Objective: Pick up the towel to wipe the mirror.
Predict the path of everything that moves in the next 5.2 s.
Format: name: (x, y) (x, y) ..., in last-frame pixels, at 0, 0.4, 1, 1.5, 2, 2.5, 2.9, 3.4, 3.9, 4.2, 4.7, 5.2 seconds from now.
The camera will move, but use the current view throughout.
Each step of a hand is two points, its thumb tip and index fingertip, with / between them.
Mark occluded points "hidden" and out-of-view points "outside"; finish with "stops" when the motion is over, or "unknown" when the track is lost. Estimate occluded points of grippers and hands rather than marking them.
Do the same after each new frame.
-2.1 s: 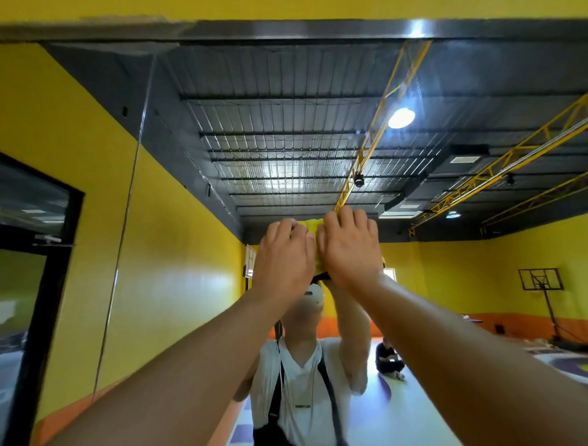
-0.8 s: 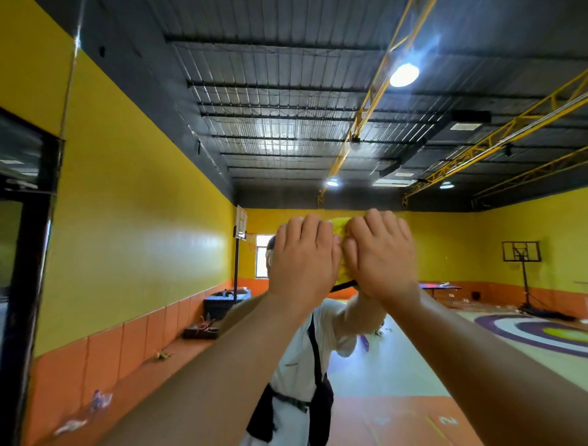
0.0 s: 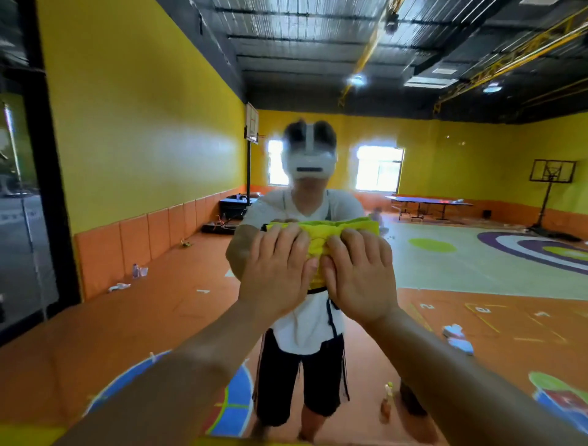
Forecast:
yellow towel with black trim: (318, 253) (309, 341) outside outside outside (373, 425) (395, 294) (416, 141) outside outside (454, 29) (484, 99)
left hand: (310, 251)/(298, 232) (311, 355)/(293, 324) outside outside outside (356, 424)/(363, 436) (384, 289)/(382, 299) (377, 147)/(407, 131) outside outside outside (463, 18)/(444, 22)
right hand: (328, 250)/(336, 239) (316, 345)/(328, 328) outside outside outside (378, 439)/(383, 430) (412, 317)/(405, 298) (422, 157)/(427, 138) outside outside outside (512, 20)/(511, 20)

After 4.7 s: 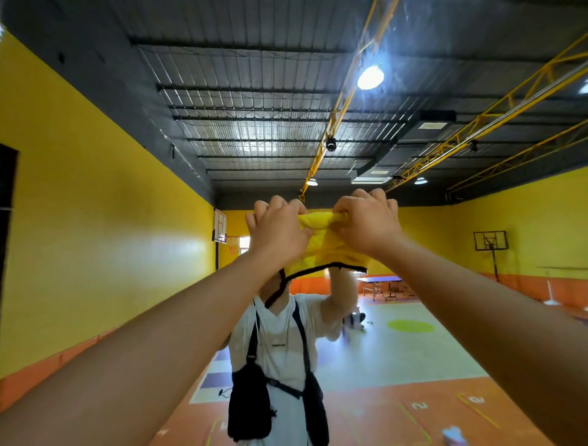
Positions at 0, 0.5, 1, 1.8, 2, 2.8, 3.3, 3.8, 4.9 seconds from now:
yellow towel with black trim: (323, 243) (343, 305) (348, 308) (337, 242) (339, 222) (340, 226) (378, 218) (383, 266) outside
left hand: (312, 225)/(306, 209) (316, 258)/(307, 257) (335, 257)/(331, 260) (318, 204)/(304, 198) (315, 195)/(321, 178) (334, 212)/(321, 193) (374, 201)/(360, 186) (376, 250)/(362, 243) outside
right hand: (336, 219)/(333, 208) (346, 257)/(349, 251) (362, 260)/(364, 252) (367, 205)/(363, 197) (364, 190)/(358, 181) (349, 202)/(351, 198) (391, 191)/(392, 191) (392, 249)/(396, 247) outside

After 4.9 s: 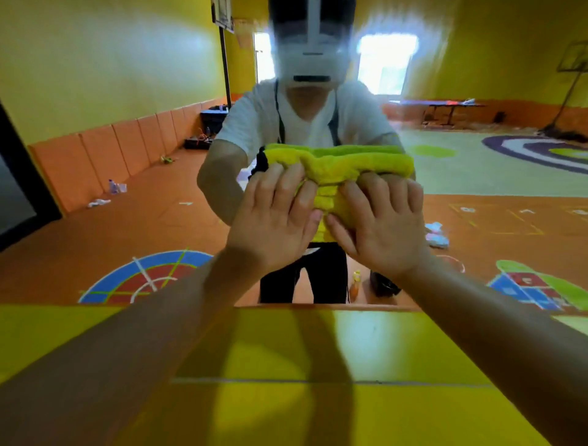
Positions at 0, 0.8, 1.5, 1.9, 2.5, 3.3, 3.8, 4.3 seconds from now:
yellow towel with black trim: (328, 193) (301, 381) (346, 373) (369, 293) outside hidden outside hidden
left hand: (315, 204)/(304, 177) (291, 378)/(285, 389) (332, 377)/(333, 388) (361, 296)/(352, 312) outside unknown
right hand: (330, 210)/(350, 181) (310, 390)/(312, 388) (353, 381)/(356, 382) (373, 303)/(378, 306) outside unknown

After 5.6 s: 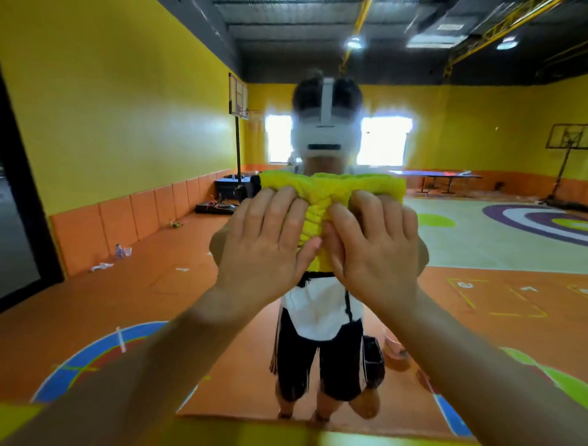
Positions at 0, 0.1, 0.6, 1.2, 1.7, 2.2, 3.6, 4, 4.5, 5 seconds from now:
yellow towel with black trim: (317, 219) (314, 251) (303, 398) outside outside outside (413, 55) outside outside outside
left hand: (313, 229)/(293, 195) (310, 266)/(292, 231) (293, 421)/(284, 388) outside outside outside (348, 79)/(400, 39) outside outside outside
right hand: (332, 218)/(339, 204) (326, 255)/(331, 242) (312, 425)/(315, 401) outside outside outside (458, 84)/(437, 58) outside outside outside

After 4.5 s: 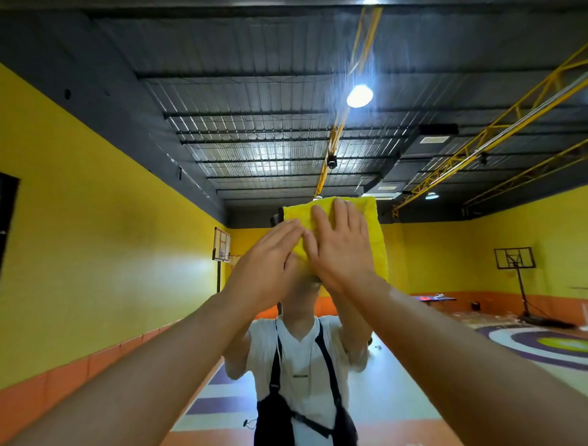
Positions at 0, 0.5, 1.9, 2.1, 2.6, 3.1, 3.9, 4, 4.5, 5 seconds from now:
yellow towel with black trim: (326, 237) (330, 239) (402, 241) (421, 241) (431, 290) (445, 414) outside outside outside outside
left hand: (290, 250)/(301, 222) (305, 240)/(304, 225) (434, 234)/(401, 215) (461, 235)/(423, 213) (454, 284)/(427, 267) (468, 408)/(440, 387) outside outside outside outside
right hand: (311, 230)/(322, 213) (318, 224)/(326, 219) (499, 228)/(487, 206) (508, 230)/(491, 206) (501, 232)/(492, 206) (528, 393)/(515, 363) outside outside outside outside

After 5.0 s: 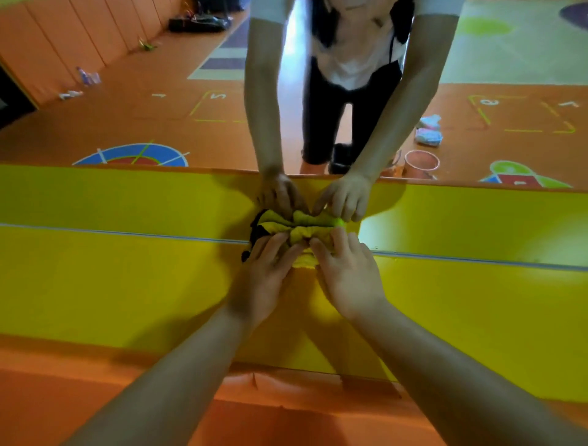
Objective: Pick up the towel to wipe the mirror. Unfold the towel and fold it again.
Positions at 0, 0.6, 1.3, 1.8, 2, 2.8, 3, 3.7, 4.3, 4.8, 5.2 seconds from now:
yellow towel with black trim: (300, 244) (336, 245) (461, 284) outside (584, 257) (540, 138) (563, 41) (405, 81) (334, 291) (368, 298) (373, 240)
left hand: (287, 265)/(301, 240) (340, 262)/(333, 238) (457, 303)/(429, 269) outside/(557, 112) (467, 226)/(413, 176) (530, 14)/(495, 69) (442, 34)/outside outside (327, 294)/(310, 254) (354, 308)/(349, 272) (336, 237)/(337, 218)
right hand: (323, 263)/(321, 240) (363, 266)/(363, 249) (508, 280)/(520, 209) outside outside outside/(517, 59) (521, 18)/outside (507, 45)/outside (392, 308)/(386, 309) (391, 295)/(387, 264) (403, 248)/(414, 240)

